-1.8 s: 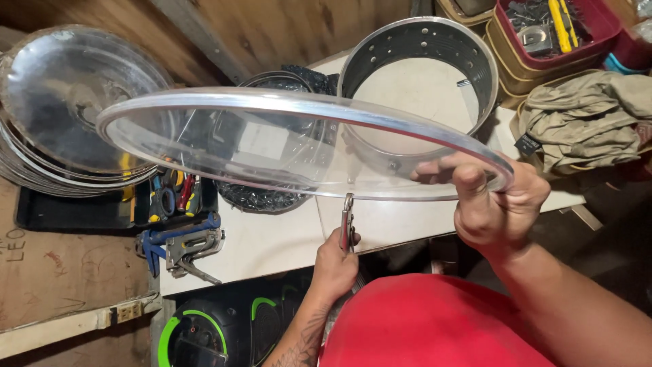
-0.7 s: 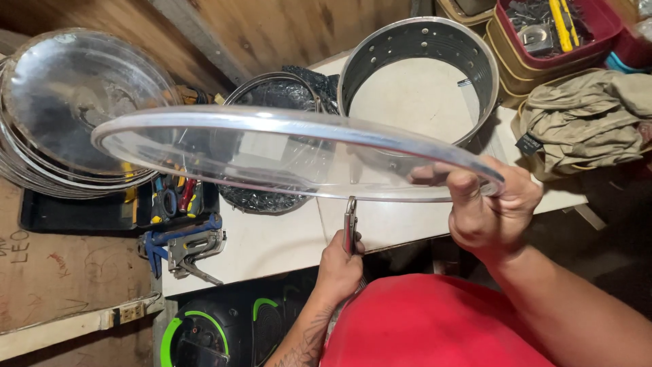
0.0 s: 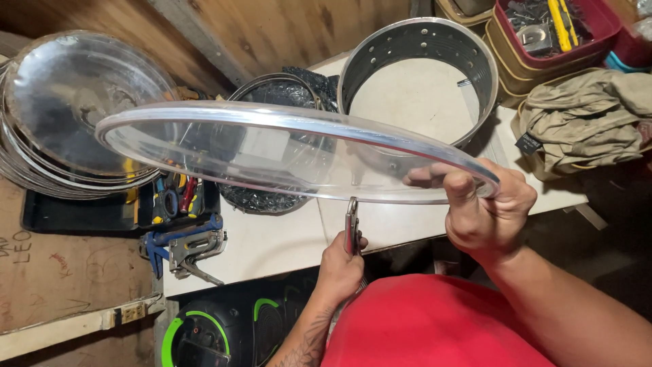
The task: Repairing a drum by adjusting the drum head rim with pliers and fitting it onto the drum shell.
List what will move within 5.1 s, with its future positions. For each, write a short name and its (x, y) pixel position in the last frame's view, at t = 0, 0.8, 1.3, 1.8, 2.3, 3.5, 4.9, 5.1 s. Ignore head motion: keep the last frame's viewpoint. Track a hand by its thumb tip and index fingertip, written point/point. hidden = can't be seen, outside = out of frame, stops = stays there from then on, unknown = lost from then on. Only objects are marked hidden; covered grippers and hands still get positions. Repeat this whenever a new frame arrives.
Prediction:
clear drum head with metal rim: (297, 153) (297, 158) (325, 169) (317, 170) (316, 170) (308, 173) (303, 174) (300, 183)
metal locking pliers: (351, 229) (345, 231) (337, 227) (335, 229) (339, 227) stops
left hand: (353, 259)/(364, 243) (351, 249)/(353, 244) (340, 254)/(345, 238) (338, 251)/(341, 243) (341, 253)/(348, 240) (344, 248)/(346, 242) (345, 254)/(354, 240) (349, 246)/(350, 241)
right hand: (452, 166)/(424, 174) (434, 177)/(416, 170) (447, 158)/(431, 165) (439, 159)/(424, 166) (443, 160)/(422, 169) (438, 167)/(418, 174) (446, 171)/(427, 175) (436, 176)/(429, 175)

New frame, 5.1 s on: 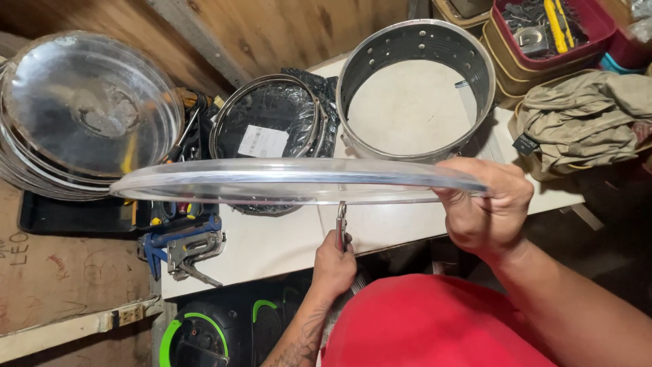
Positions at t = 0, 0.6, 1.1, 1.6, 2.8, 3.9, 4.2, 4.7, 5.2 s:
clear drum head with metal rim: (301, 181) (302, 174) (302, 174) (299, 168) (427, 48) (409, 56) (413, 48) (360, 93) (347, 93)
metal locking pliers: (341, 230) (344, 229) (343, 228) (346, 228) (330, 236) (326, 249) (321, 268) (355, 239) (358, 227)
left hand: (348, 246)/(349, 241) (347, 253)/(355, 238) (350, 245)/(352, 237) (351, 248)/(357, 236) (323, 250)/(318, 239) (321, 255)/(340, 246) (322, 279)/(343, 272) (358, 277)/(368, 243) (359, 263)/(370, 238)
right hand: (436, 174)/(429, 173) (438, 171)/(427, 173) (434, 165)/(426, 175) (437, 167)/(430, 179) (574, 110)/(537, 125) (551, 118)/(523, 125) (540, 113)/(513, 123) (495, 126)/(469, 138) (490, 130)/(464, 141)

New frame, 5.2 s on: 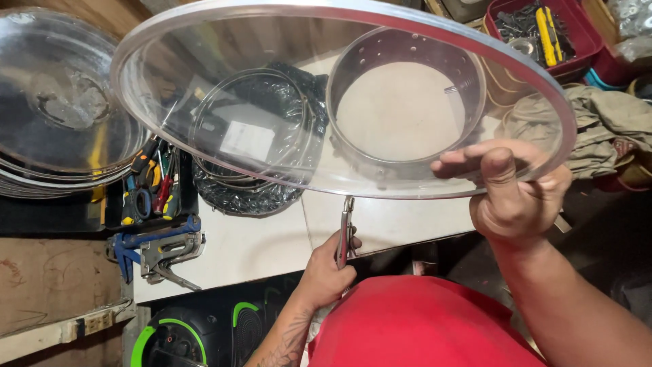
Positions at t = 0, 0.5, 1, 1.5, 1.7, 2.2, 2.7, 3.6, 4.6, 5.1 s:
clear drum head with metal rim: (344, 98) (338, 97) (342, 96) (338, 122) (328, 142) (324, 153) (329, 149) (326, 140) stops
left hand: (347, 270)/(358, 243) (346, 266)/(355, 247) (347, 262)/(353, 248) (355, 250)/(353, 246) (356, 247)/(353, 243) (350, 248)/(348, 251) (345, 266)/(356, 250) (343, 264)/(355, 246) (348, 263)/(361, 246) (348, 261)/(358, 246)
right hand: (493, 147)/(462, 154) (487, 142)/(457, 153) (487, 143)/(455, 153) (478, 163)/(455, 166) (469, 176)/(443, 178) (471, 181)/(440, 184) (477, 186)/(441, 186) stops

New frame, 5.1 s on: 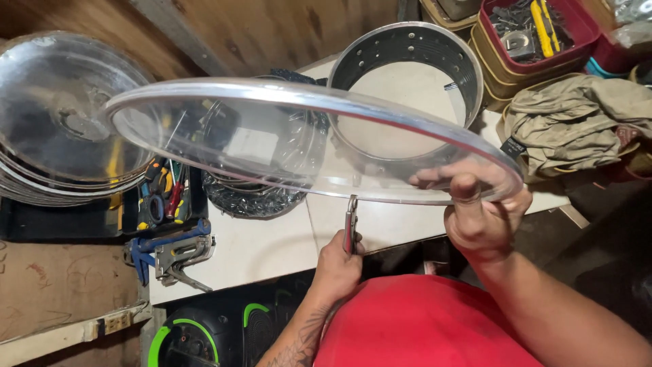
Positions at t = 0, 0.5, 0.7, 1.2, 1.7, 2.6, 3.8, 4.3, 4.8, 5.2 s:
clear drum head with metal rim: (314, 142) (312, 141) (308, 151) (341, 149) (330, 153) (321, 159) (316, 170) (311, 176) (312, 169) (308, 169)
metal locking pliers: (351, 227) (356, 228) (355, 228) (335, 226) (336, 227) (338, 229) (342, 230) (344, 233) (349, 232) (350, 230)
left hand: (351, 259)/(361, 244) (354, 258)/(367, 243) (356, 258)/(364, 243) (333, 254)/(338, 242) (336, 256)/(342, 243) (340, 254)/(345, 244) (344, 257)/(351, 244) (349, 250)/(350, 246) (349, 260)/(358, 247) (355, 250)/(358, 246)
right hand: (460, 172)/(433, 177) (459, 174)/(428, 180) (457, 176)/(424, 185) (475, 158)/(446, 167) (469, 161)/(441, 169) (459, 168)/(432, 173) (456, 174)/(425, 179) (457, 179)/(422, 186) (458, 178)/(421, 185) (451, 175)/(420, 181)

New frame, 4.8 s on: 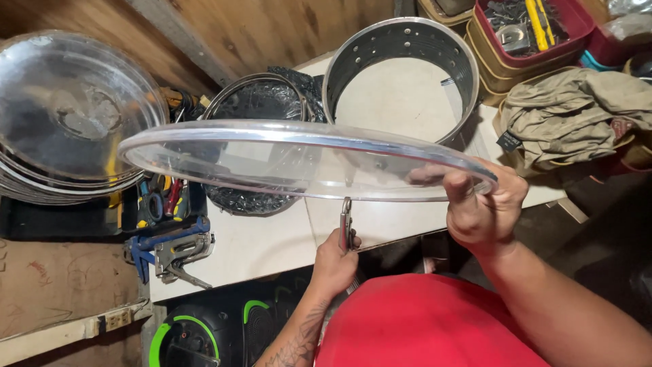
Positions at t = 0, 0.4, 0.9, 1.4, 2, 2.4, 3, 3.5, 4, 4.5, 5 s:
clear drum head with metal rim: (308, 161) (304, 162) (310, 151) (303, 153) (305, 145) (301, 155) (358, 104) (360, 237) (339, 152) (330, 163) (344, 193)
metal locking pliers: (346, 226) (348, 225) (351, 223) (349, 221) (350, 218) (349, 220) (338, 214) (321, 209) stops
left hand: (347, 255)/(356, 242) (353, 245)/(356, 241) (353, 248)/(360, 234) (354, 244)/(359, 235) (354, 243)/(359, 230) (354, 238)/(357, 234) (351, 212)/(335, 220) (211, 190)/(262, 180) (262, 218)/(251, 196) (260, 229)/(248, 211) (259, 216)/(266, 212)
right hand: (452, 167)/(416, 176) (445, 165)/(416, 173) (446, 160)/(425, 169) (444, 161)/(422, 169) (445, 161)/(423, 165) (447, 161)/(430, 170) (479, 131)/(448, 142) (478, 230)/(457, 195) (464, 131)/(433, 138) (443, 144)/(431, 143) (424, 156)/(425, 145)

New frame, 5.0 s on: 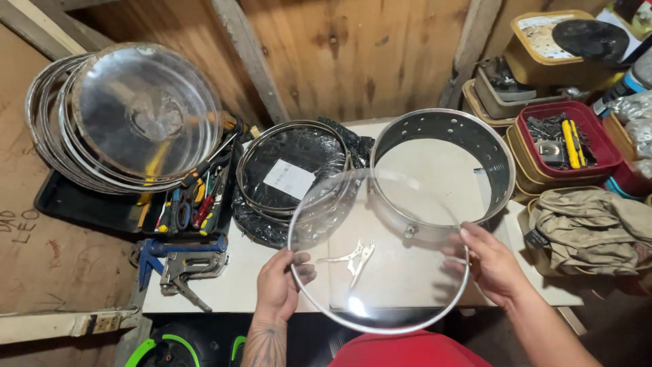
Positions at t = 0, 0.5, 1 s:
clear drum head with metal rim: (379, 251) (392, 236) (426, 157)
left hand: (291, 253)/(298, 250) (301, 243)/(309, 231) (408, 204)/(405, 199)
right hand: (463, 235)/(462, 225) (514, 231)/(496, 216) (502, 289)/(493, 281)

